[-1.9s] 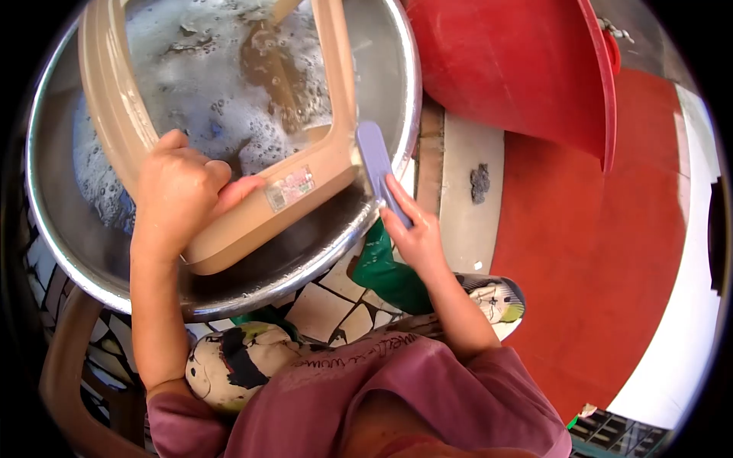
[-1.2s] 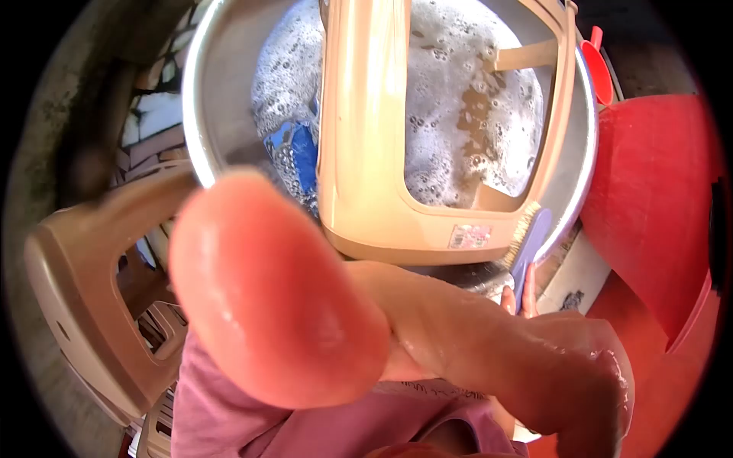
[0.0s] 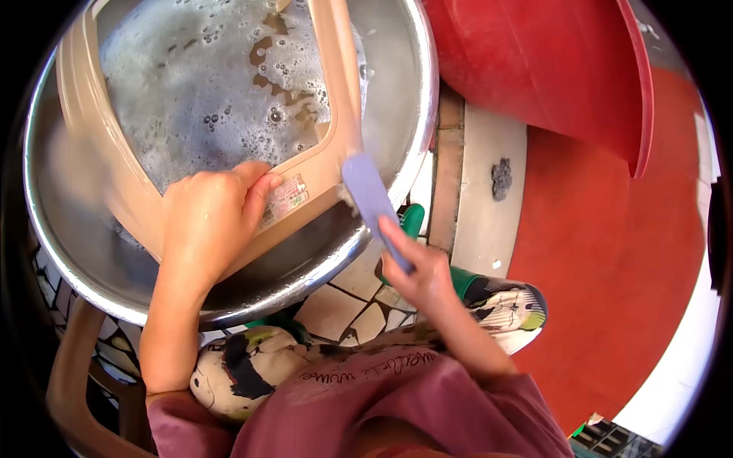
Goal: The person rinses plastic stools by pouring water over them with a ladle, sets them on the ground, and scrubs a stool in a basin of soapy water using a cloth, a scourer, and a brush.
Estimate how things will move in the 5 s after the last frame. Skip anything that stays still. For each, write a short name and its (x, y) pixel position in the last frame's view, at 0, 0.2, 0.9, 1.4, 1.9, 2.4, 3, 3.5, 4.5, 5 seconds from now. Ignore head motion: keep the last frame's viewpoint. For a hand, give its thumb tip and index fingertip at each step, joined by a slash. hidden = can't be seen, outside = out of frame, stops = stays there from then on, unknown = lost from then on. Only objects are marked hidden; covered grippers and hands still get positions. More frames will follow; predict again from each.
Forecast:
beige plastic stool: (212, 126) (215, 127) (209, 115) (207, 102) (203, 73) (201, 69) (177, 73) (179, 67) (189, 67) (190, 68)
purple scrub brush: (373, 204) (370, 176) (356, 179) (360, 175) outside outside outside hidden outside outside
left hand: (271, 176)/(259, 178) (273, 177)/(260, 174) (267, 179)/(254, 173) (267, 181)/(257, 181) (264, 184)/(253, 177) (266, 183)/(254, 177) (268, 191)/(248, 198) (272, 187)/(260, 188) (277, 190)/(265, 182) (274, 185)/(254, 193)
right hand: (388, 254)/(385, 217) (388, 242)/(381, 199) (374, 243)/(364, 197) (370, 225)/(363, 182) (344, 12)/outside (353, 30)/outside outside outside (183, 22)/outside (253, 4)/outside

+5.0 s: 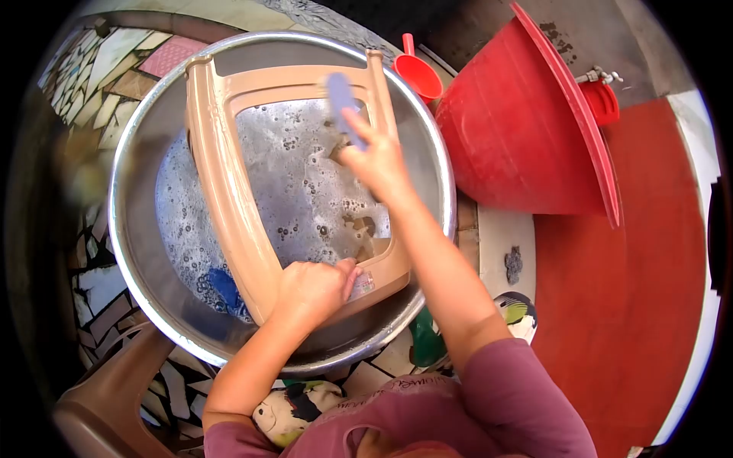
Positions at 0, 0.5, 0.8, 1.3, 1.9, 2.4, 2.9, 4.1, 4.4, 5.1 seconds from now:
beige plastic stool: (295, 185) (297, 184) (291, 186) (290, 191) (275, 197) (263, 203) (266, 211) (268, 213) (325, 198) (345, 189)
purple scrub brush: (345, 109) (376, 115) (352, 105) (381, 107) (223, 177) (193, 110) (193, 193) (283, 204) (384, 221) (417, 171)
left hand: (355, 270)/(339, 275) (358, 275)/(350, 267) (353, 271)/(340, 272) (355, 276)/(341, 277) (350, 278)/(343, 275) (343, 280)/(343, 270) (349, 279)/(353, 260) (257, 244)/(256, 251) (348, 255)/(314, 276) (379, 246)/(352, 261)
right hand: (341, 152)/(339, 112) (363, 146)/(363, 109) (347, 149)/(343, 113) (367, 144)/(363, 108) (289, 202)/(244, 189) (253, 148)/(211, 142) (250, 187)/(213, 198) (368, 253)/(303, 226) (445, 253)/(408, 227) (445, 194)/(429, 160)

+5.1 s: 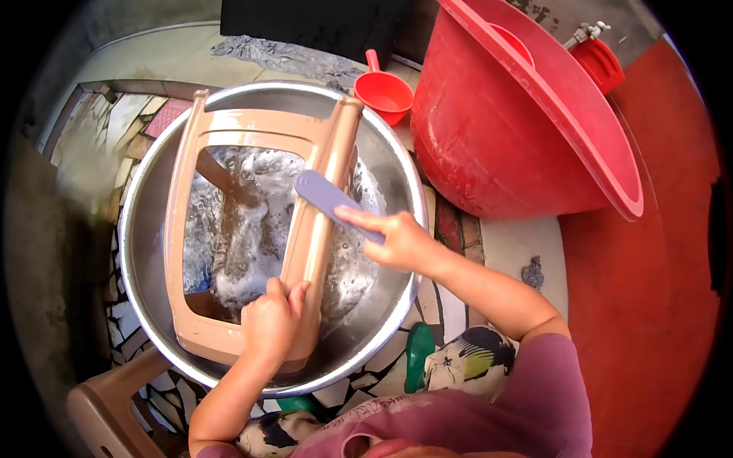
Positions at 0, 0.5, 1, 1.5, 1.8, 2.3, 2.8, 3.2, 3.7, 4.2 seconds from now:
beige plastic stool: (263, 235) (267, 235) (269, 228) (266, 233) (268, 231) (262, 233) (296, 218) (271, 240) (272, 227) (255, 233)
purple scrub brush: (334, 204) (320, 112) (365, 170) (336, 125) (349, 134) (347, 141) (447, 306) (458, 319) stops
steel wool scourer: (533, 273) (533, 273) (533, 273) (533, 273) (533, 273) (533, 273) (533, 273) (530, 266) (508, 288) (380, 184)
left hand: (303, 285)/(279, 299) (313, 286)/(288, 296) (323, 291)/(299, 300) (319, 291)/(295, 300) (321, 296)/(297, 304) (311, 293)/(286, 302) (289, 282)/(268, 297) (255, 309)/(232, 306) (321, 185)/(300, 197) (330, 191)/(313, 214)
right hand: (375, 222)/(346, 189) (356, 160)/(335, 132) (386, 197)/(362, 163) (372, 171)/(348, 141) (380, 184)/(357, 149) (376, 187)/(352, 152) (452, 332)/(463, 304) (524, 273)/(534, 265) (509, 275)/(513, 270) (384, 175)/(368, 164)

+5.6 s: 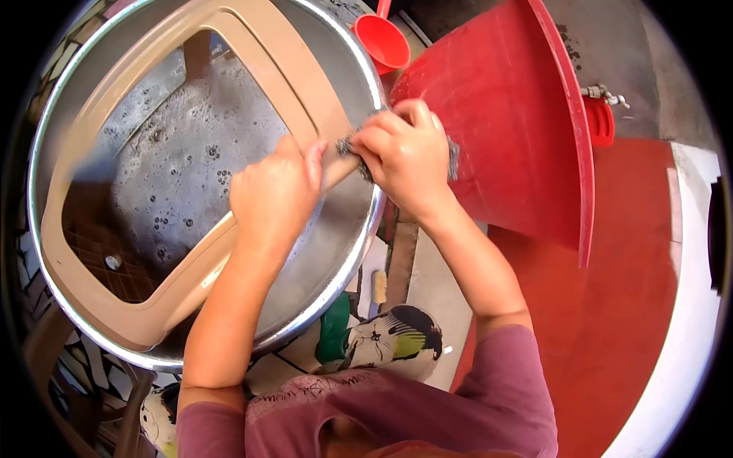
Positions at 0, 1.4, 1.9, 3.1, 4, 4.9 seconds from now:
beige plastic stool: (195, 172) (193, 166) (204, 163) (183, 177) (204, 165) (157, 195)
steel wool scourer: (384, 158) (346, 121) (321, 75) (313, 49) (423, 196) (377, 177)
left hand: (321, 145)/(287, 166) (322, 164)/(292, 182) (330, 167)/(298, 187) (332, 180)/(303, 195) (309, 144)/(290, 163) (313, 161)/(300, 174)
right hand: (355, 133)/(358, 128) (327, 92)/(326, 85) (317, 70)/(322, 65) (285, 44)/(282, 48) (411, 176)/(416, 173) (359, 144)/(367, 140)

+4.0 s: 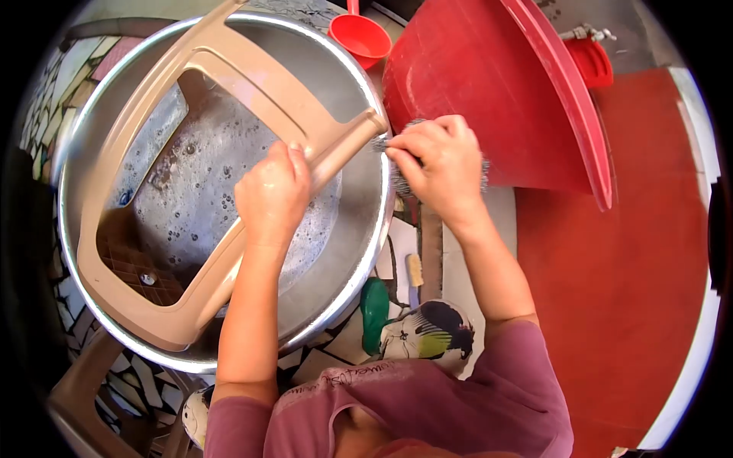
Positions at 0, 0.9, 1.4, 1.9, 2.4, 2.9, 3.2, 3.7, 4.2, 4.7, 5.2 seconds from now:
beige plastic stool: (212, 183) (180, 217) (185, 211) (224, 176) (230, 172) (202, 198) (195, 200) (197, 188) (166, 228) (138, 244) (107, 264)
purple scrub brush: (413, 278) (413, 278) (413, 278) (413, 278) (413, 278) (413, 278) (413, 278) (411, 287) (406, 271) (270, 240) (268, 251)
steel wool scourer: (410, 167) (372, 157) (362, 158) (429, 199) (485, 279) (485, 279) (485, 279) (485, 279) (485, 279) (485, 279) hidden
left hand: (295, 145)/(285, 166) (302, 158)/(296, 173) (305, 159)/(301, 165) (296, 142)/(284, 162) (264, 117)/(247, 136) (211, 77)/(206, 107) (237, 97)/(222, 104) (232, 152)/(227, 156) (112, 274)/(113, 268) (96, 253)/(96, 245) (54, 295)/(64, 266)
right hand: (391, 151)/(395, 146) (339, 135)/(346, 129) (329, 129)/(333, 126) (443, 183)/(444, 181) (454, 225)/(455, 217) (299, 228)/(294, 221) (413, 257)/(419, 249) (399, 307)/(420, 290) (404, 290)/(405, 288) (295, 240)/(273, 228) (275, 255)/(260, 246)

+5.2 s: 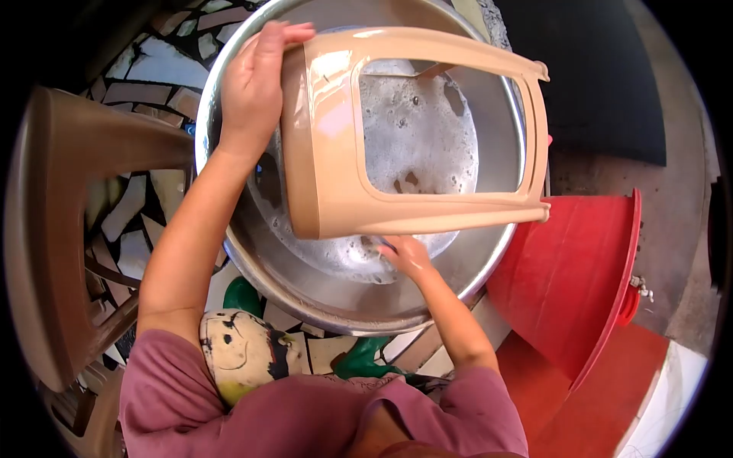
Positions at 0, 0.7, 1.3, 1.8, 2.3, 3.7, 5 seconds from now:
beige plastic stool: (401, 135) (406, 137) (409, 137) (429, 143) (462, 152) (484, 155) (473, 142)
purple scrub brush: (381, 243) (341, 54) (333, 109) (399, 81) (417, 84) (566, 115) (556, 86)
left hand: (275, 27)/(312, 37) (289, 56)/(297, 35) (303, 74)/(297, 43) (326, 90)/(307, 47) (391, 139)/(382, 74) (400, 150)/(407, 132) (388, 145)/(394, 138)
right hand: (384, 251)/(381, 234) (383, 127)/(361, 77) (385, 182)/(364, 139) (409, 141)/(415, 99) (444, 128)/(445, 98) (559, 130)/(558, 120) (553, 104)/(553, 96)

